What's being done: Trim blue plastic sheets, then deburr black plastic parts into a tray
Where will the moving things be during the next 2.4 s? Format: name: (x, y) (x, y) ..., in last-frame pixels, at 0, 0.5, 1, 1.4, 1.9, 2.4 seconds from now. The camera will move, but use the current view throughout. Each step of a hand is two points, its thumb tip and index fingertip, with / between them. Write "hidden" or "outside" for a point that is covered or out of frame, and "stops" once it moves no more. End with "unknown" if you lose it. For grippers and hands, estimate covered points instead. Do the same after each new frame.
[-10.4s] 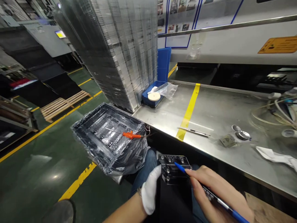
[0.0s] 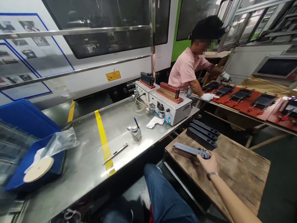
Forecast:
slim metal knife: (116, 153) (116, 153) (121, 157) (116, 202) outside outside
black plastic housing: (191, 152) (126, 219) outside outside outside outside
right hand: (197, 153)/(205, 150) (129, 182)/(125, 172) (124, 161)/(125, 161) (127, 205)/(125, 199) (115, 222)/outside outside

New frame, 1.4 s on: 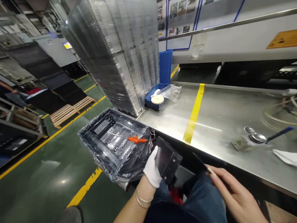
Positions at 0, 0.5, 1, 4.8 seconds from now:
slim metal knife: (204, 165) (194, 170) (188, 195) (184, 172)
black plastic housing: (164, 160) (161, 161) (159, 167) hidden
left hand: (159, 147)/(167, 148) (154, 148)/(164, 153) (150, 148)/(160, 152) unknown
right hand: (211, 178)/(205, 170) (204, 176)/(199, 169) (192, 197)/(192, 210) (195, 183)/(185, 171)

